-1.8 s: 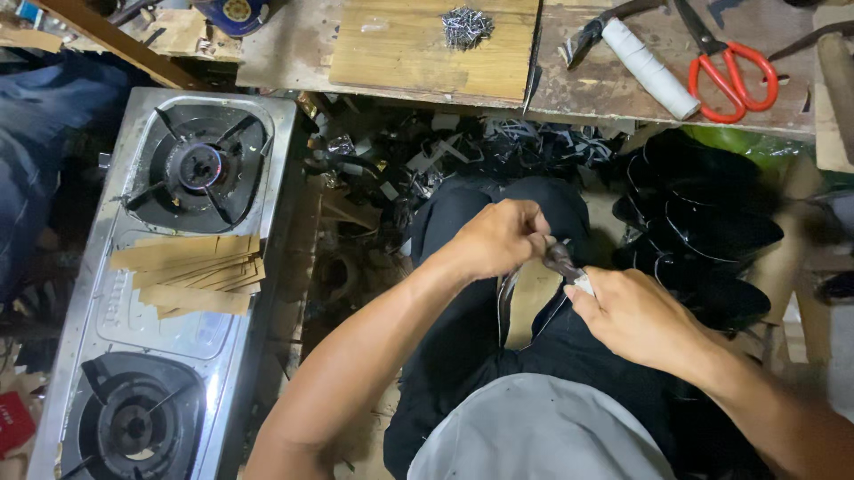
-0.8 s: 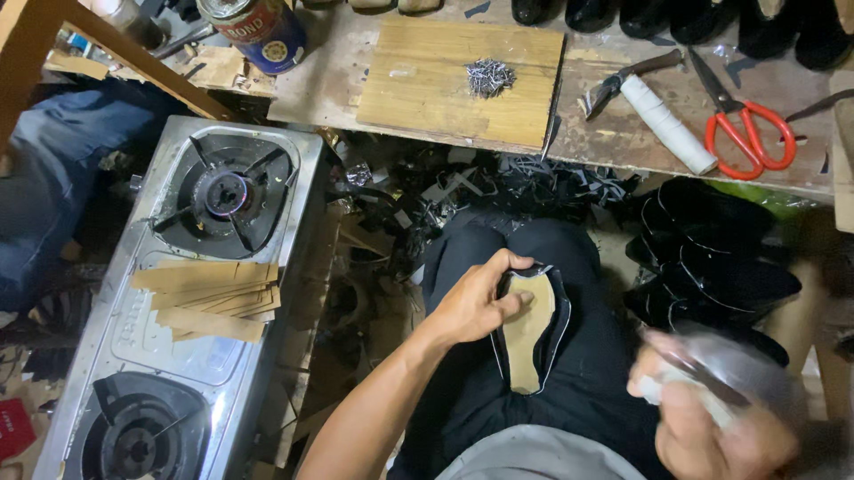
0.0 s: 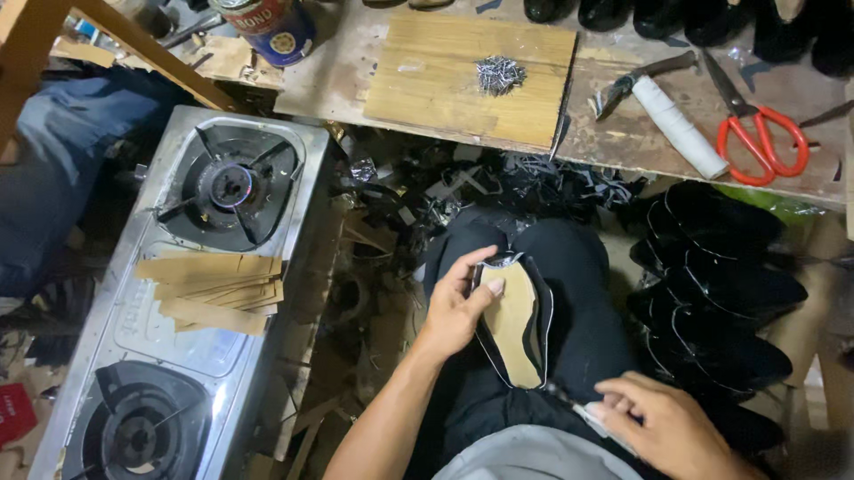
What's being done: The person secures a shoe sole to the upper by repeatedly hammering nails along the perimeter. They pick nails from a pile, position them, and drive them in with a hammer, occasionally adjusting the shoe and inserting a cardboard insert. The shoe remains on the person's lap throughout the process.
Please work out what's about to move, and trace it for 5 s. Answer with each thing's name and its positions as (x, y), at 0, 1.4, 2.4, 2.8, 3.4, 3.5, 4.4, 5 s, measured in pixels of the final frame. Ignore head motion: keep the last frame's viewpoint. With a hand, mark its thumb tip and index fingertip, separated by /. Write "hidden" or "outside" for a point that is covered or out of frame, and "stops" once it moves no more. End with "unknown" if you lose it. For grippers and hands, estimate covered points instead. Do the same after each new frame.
black shoe on a last with tan insole: (515, 320) (531, 344) (553, 386) (561, 382) (548, 277) (546, 283) (513, 299) (500, 279)
lasting pliers with white-wrapped handles: (587, 415) (622, 419) (622, 419) (622, 419) (627, 347) (635, 316) (588, 321) (558, 285)
left hand: (501, 283)/(499, 248) (491, 313)/(505, 298) (509, 356)/(543, 340) (521, 349)/(568, 346) (576, 307)/(571, 273) (575, 315)/(570, 279) (546, 320)/(538, 294) (531, 294)/(526, 275)
right hand: (602, 406)/(603, 390) (591, 396)/(583, 351) (602, 368)/(593, 369) (597, 349)/(588, 335) (619, 372)/(629, 345) (630, 343)/(625, 327) (587, 341)/(576, 328) (548, 287)/(555, 287)

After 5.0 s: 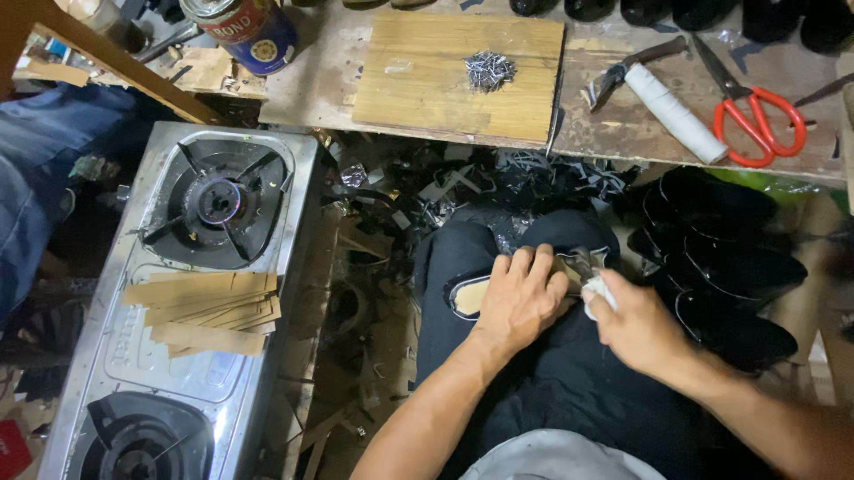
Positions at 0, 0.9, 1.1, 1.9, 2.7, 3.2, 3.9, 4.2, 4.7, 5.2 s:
black shoe on a last with tan insole: (527, 283) (570, 272) (576, 265) (576, 288) (572, 296) (559, 316) (549, 261) (538, 267) (539, 266) (547, 260)
lasting pliers with white-wrapped handles: (594, 287) (646, 290) (739, 240) (648, 308) (581, 378) (558, 399) (535, 322) (518, 333) (531, 325) (538, 362)
left hand: (563, 297)/(556, 277) (606, 296)/(596, 272) (614, 286)/(602, 261) (620, 311)/(607, 286) (522, 339)/(509, 304) (510, 380)/(512, 355) (489, 310)/(488, 283) (489, 298)/(481, 275) (491, 309)/(482, 265) (499, 325)/(504, 281)
right hand: (579, 288)/(585, 287) (653, 300)/(644, 300) (716, 266)/(700, 261) (643, 319)/(635, 317) (570, 378)/(556, 374) (564, 407)/(551, 376) (537, 332)/(544, 325) (521, 336)/(533, 336) (523, 322)/(535, 323) (531, 356)/(523, 359)

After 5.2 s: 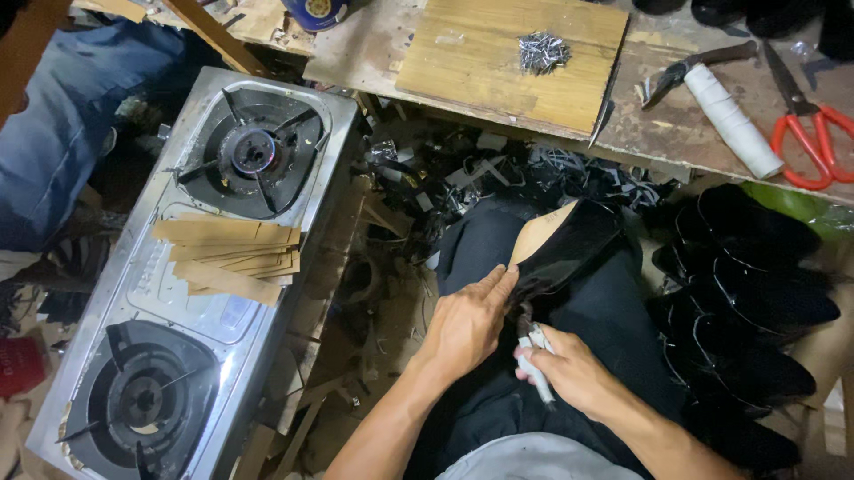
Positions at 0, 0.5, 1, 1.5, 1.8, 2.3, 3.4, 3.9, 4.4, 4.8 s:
black shoe on a last with tan insole: (558, 253) (493, 340) (524, 327) (570, 315) (601, 333) (584, 335) (604, 355) (606, 353) (591, 339) (604, 344)
lasting pliers with white-wrapped handles: (532, 355) (589, 257) (609, 47) (615, 279) (637, 286) (638, 318) (660, 311) (670, 315) (641, 319) (641, 297)
left hand: (499, 311)/(511, 269) (436, 332)/(459, 293) (526, 311)/(516, 253) (584, 285)/(572, 238) (611, 307)/(606, 252) (587, 297)/(589, 257) (625, 315)/(624, 266) (622, 312)/(619, 272) (596, 291)/(605, 261) (603, 297)/(613, 266)
right hand: (526, 349)/(518, 351) (603, 275)/(577, 246) (620, 71)/(619, 69) (633, 297)/(618, 284) (678, 316)/(637, 277) (636, 335)/(627, 309) (693, 341)/(655, 295) (689, 340)/(648, 301) (648, 341)/(636, 292) (630, 303)/(641, 257)

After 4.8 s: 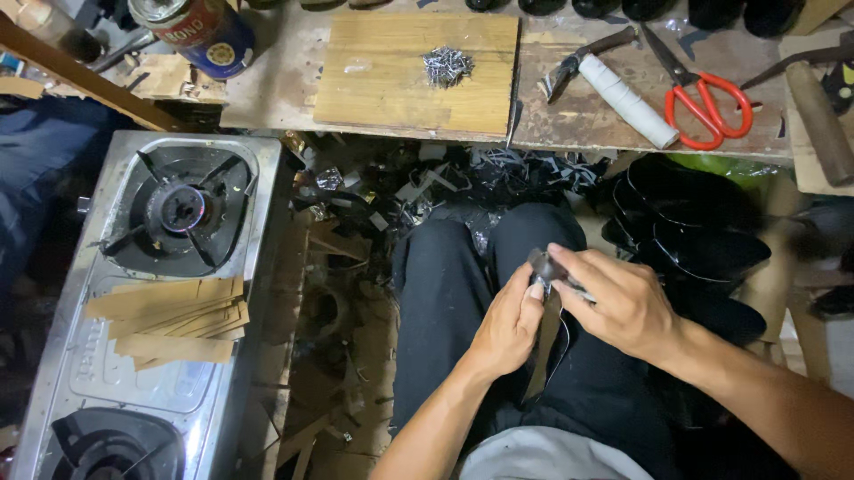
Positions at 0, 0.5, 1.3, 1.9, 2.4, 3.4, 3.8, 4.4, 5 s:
black shoe on a last with tan insole: (547, 331) (544, 336) (564, 336) (569, 341) (558, 330) (564, 340) (571, 349) (547, 360) (555, 372)
lasting pliers with white-wrapped handles: (567, 281) (561, 281) (598, 296) (605, 302) (586, 305) (592, 314) (605, 320) (570, 346) (564, 353)
left hand: (537, 288)/(542, 256) (537, 291)/(544, 258) (564, 296)/(560, 258) (569, 297)/(562, 261) (555, 282)/(549, 254) (568, 299)/(573, 264) (570, 309)/(564, 275) (538, 335)/(541, 288) (537, 345)/(547, 301)
right hand: (560, 288)/(558, 245) (559, 289)/(549, 250) (633, 323)/(601, 276) (623, 332)/(598, 288) (593, 321)/(583, 278) (610, 335)/(605, 299) (616, 344)/(596, 311) (579, 365)/(585, 351) (584, 380)/(584, 347)

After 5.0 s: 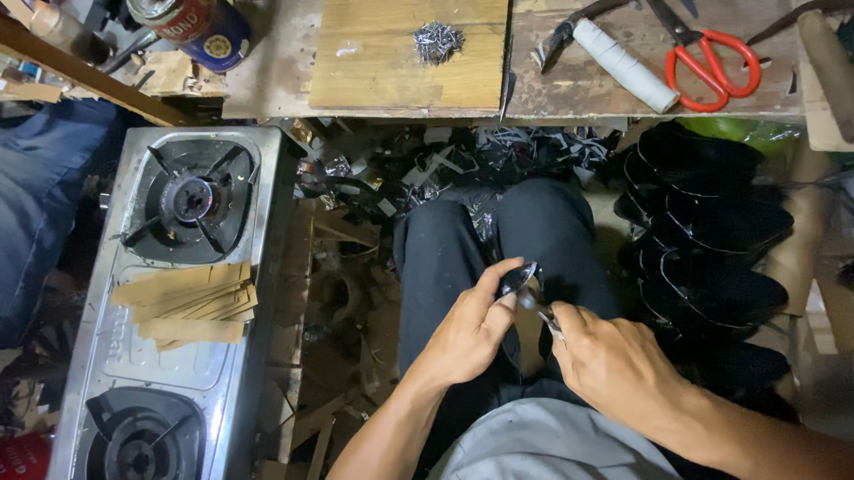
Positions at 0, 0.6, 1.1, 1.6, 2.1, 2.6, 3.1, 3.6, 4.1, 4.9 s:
black shoe on a last with tan insole: (524, 329) (520, 308) (511, 268) (499, 267) (500, 272) (494, 271) (496, 284) (494, 275) (491, 277) (547, 310)
lasting pliers with white-wrapped handles: (547, 317) (579, 383) (589, 380) stops
hammer with white-wrapped handle: (615, 59) (615, 59) (604, 28) (549, 229) (588, 239) (569, 291) (556, 236) (622, 222) (534, 283) (664, 291)
left hand: (506, 303)/(518, 261) (489, 270)/(507, 239) (465, 179)/(520, 186) (449, 177)/(507, 185) (446, 180)/(510, 195) (434, 180)/(506, 186) (438, 189)/(505, 192) (442, 187)/(504, 191) (428, 189)/(497, 189) (571, 261)/(581, 241)
right hand: (558, 339)/(560, 307) (563, 351)/(570, 314) (590, 32)/outside (540, 243)/(550, 211) (551, 254)/(560, 232) (543, 280)/(526, 239) (538, 259)/(547, 226) (550, 224)/(561, 189) (549, 298)/(544, 249) (646, 322)/(647, 265)

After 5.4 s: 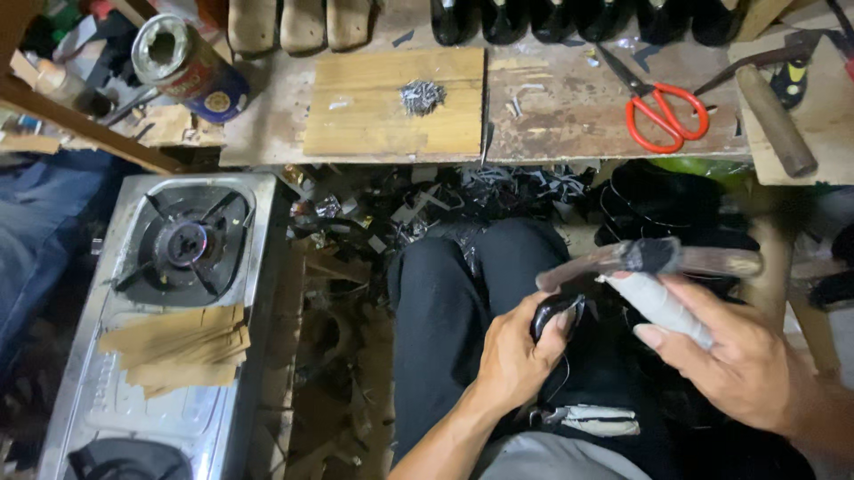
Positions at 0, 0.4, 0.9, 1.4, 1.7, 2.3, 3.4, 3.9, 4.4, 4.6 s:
black shoe on a last with tan insole: (550, 360) (528, 378) (501, 361) (494, 324) (511, 336) (549, 362) (469, 330) (469, 312) (480, 351) (488, 359)
lasting pliers with white-wrapped handles: (591, 420) (591, 420) (591, 420) (578, 409) (593, 335) (602, 346) (514, 274) (500, 291) (532, 324) (536, 306)
hammer with white-wrapped handle: (654, 296) (619, 142) (598, 110) stops
left hand: (562, 321)/(558, 298) (539, 343)/(516, 304) (485, 302)/(473, 298) (488, 292)/(478, 255) (515, 314)/(507, 284) (559, 349)/(543, 306) (452, 312)/(447, 264) (445, 285)/(464, 266) (477, 336)/(477, 295) (491, 347)/(482, 302)
right hand: (643, 344)/(641, 288) (622, 171)/(624, 120) (586, 173)/(583, 154) (579, 401)/(567, 389) (596, 364)/(579, 364) (619, 359)/(604, 360) (538, 309)/(496, 265) (505, 326)/(484, 272) (545, 366)/(537, 375) (561, 354)/(526, 338)

